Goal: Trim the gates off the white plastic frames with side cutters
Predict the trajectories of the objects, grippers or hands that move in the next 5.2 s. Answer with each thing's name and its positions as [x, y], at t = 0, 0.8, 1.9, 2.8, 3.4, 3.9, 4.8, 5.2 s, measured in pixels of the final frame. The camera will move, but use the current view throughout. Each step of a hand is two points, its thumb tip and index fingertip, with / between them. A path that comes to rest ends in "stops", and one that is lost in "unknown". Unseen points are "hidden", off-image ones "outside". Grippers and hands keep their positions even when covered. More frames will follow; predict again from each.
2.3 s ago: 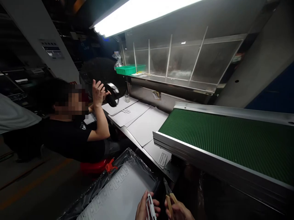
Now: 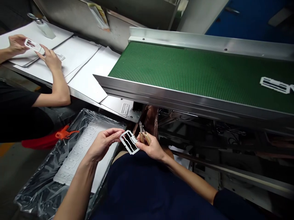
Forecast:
side cutters with beige handles: [143, 134] [136, 143] [137, 154] [136, 157] [150, 142] [147, 142] [152, 137] [155, 138]
white plastic frame: [130, 142] [126, 156] [126, 168] [128, 171] [130, 159] [133, 155] [135, 155] [143, 140]
left hand: [122, 134]/[124, 131] [127, 143]/[125, 146] [124, 157]/[122, 161] [128, 157]/[124, 163] [124, 141]/[136, 145] [131, 137]/[143, 146] [134, 136]/[147, 144] [140, 125]/[149, 129]
right hand: [137, 144]/[138, 141] [132, 152]/[132, 151] [141, 160]/[141, 148] [142, 153]/[144, 151] [153, 145]/[153, 141] [153, 145]/[151, 138] [154, 141]/[156, 139] [149, 146]/[152, 145]

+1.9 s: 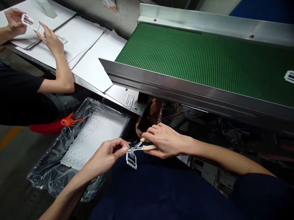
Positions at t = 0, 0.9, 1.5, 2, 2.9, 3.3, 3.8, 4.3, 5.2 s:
side cutters with beige handles: [142, 146] [141, 149] [155, 135] [152, 135] [158, 130] [162, 131] [176, 132] [178, 131] [174, 132]
white plastic frame: [131, 158] [133, 161] [135, 150] [138, 147] [140, 147] [149, 133] [166, 130] [166, 130] [160, 130]
left hand: [129, 147]/[128, 152] [133, 148]/[129, 154] [129, 133]/[141, 137] [136, 128]/[148, 139] [140, 128]/[152, 137] [146, 117]/[156, 122] [163, 124]/[160, 117] [165, 126]/[164, 118] [160, 126]/[159, 117]
right hand: [147, 152]/[147, 141] [148, 145]/[150, 143] [159, 138]/[159, 134] [159, 138]/[157, 131] [161, 134]/[162, 133] [155, 139]/[158, 138] [170, 137]/[172, 134] [170, 137]/[173, 134] [164, 139]/[167, 136]

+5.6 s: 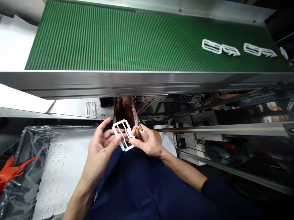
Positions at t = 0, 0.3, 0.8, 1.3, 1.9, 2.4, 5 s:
side cutters with beige handles: [140, 130] [134, 128] [129, 129] [126, 132] [124, 133] [124, 132] [281, 67]
white plastic frame: [124, 135] [119, 136] [116, 141] [114, 143] [113, 144] [113, 143] hidden
left hand: [124, 137]/[115, 120] [130, 146]/[121, 127] [126, 153]/[114, 127] [127, 152]/[113, 127] [125, 154]/[113, 129] [119, 149]/[111, 129] unknown
right hand: [131, 141]/[134, 135] [128, 141]/[131, 135] [125, 145]/[128, 139] [123, 147]/[125, 140] [121, 149]/[124, 142] [122, 145]/[123, 139] [277, 80]/[277, 79]

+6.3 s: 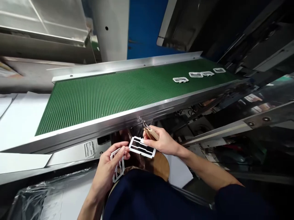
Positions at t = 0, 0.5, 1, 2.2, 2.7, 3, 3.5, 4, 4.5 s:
side cutters with beige handles: [148, 130] [148, 137] [148, 139] [147, 145] [147, 171] [150, 175] [148, 175] [150, 167] [151, 159]
white plastic frame: [118, 165] [123, 154] [124, 158] [122, 164] [121, 182] [124, 180] [126, 179] [127, 176] [124, 186]
white plastic frame: [142, 147] [145, 154] [146, 155] [144, 165] [136, 190] [138, 191] [138, 190] [139, 188] [133, 179]
left hand: [125, 147]/[127, 144] [134, 150]/[132, 157] [134, 156]/[134, 162] [132, 162]/[131, 166] [132, 179]/[134, 184] [135, 177]/[133, 183] [136, 176]/[134, 182] [137, 173]/[136, 178] [129, 164]/[138, 161]
right hand: [145, 143]/[146, 139] [147, 149]/[147, 145] [147, 150]/[147, 147] [145, 161]/[145, 154] [143, 183]/[142, 177] [159, 179]/[152, 169] [160, 176]/[154, 168] [159, 164]/[159, 162] [155, 164]/[154, 156]

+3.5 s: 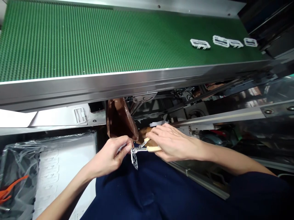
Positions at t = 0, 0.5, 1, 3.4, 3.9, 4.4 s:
side cutters with beige handles: [145, 147] [148, 140] [149, 132] hidden [146, 120] [142, 125]
white plastic frame: [121, 148] [123, 145] [119, 154] hidden [125, 135] [124, 135]
white plastic frame: [134, 159] [135, 157] [128, 148] hidden [135, 133] [133, 132]
left hand: [132, 146]/[130, 152] [134, 144]/[133, 148] [126, 134]/[135, 133] unknown
right hand: [158, 149]/[152, 141] [159, 138]/[158, 137] [153, 137]/[152, 130] unknown

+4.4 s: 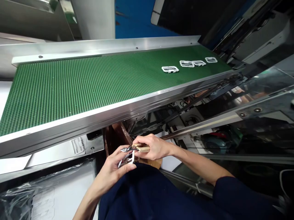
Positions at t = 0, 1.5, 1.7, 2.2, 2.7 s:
side cutters with beige handles: [137, 149] [134, 144] [136, 141] stops
white plastic frame: [121, 162] [114, 176] [114, 180] stops
white plastic frame: [130, 156] [126, 166] [126, 169] stops
left hand: [133, 165]/[135, 153] [125, 166]/[131, 153] [118, 162]/[129, 152] [117, 160]/[128, 152] [117, 157]/[127, 151]
right hand: [137, 155]/[134, 148] [137, 149]/[133, 146] stops

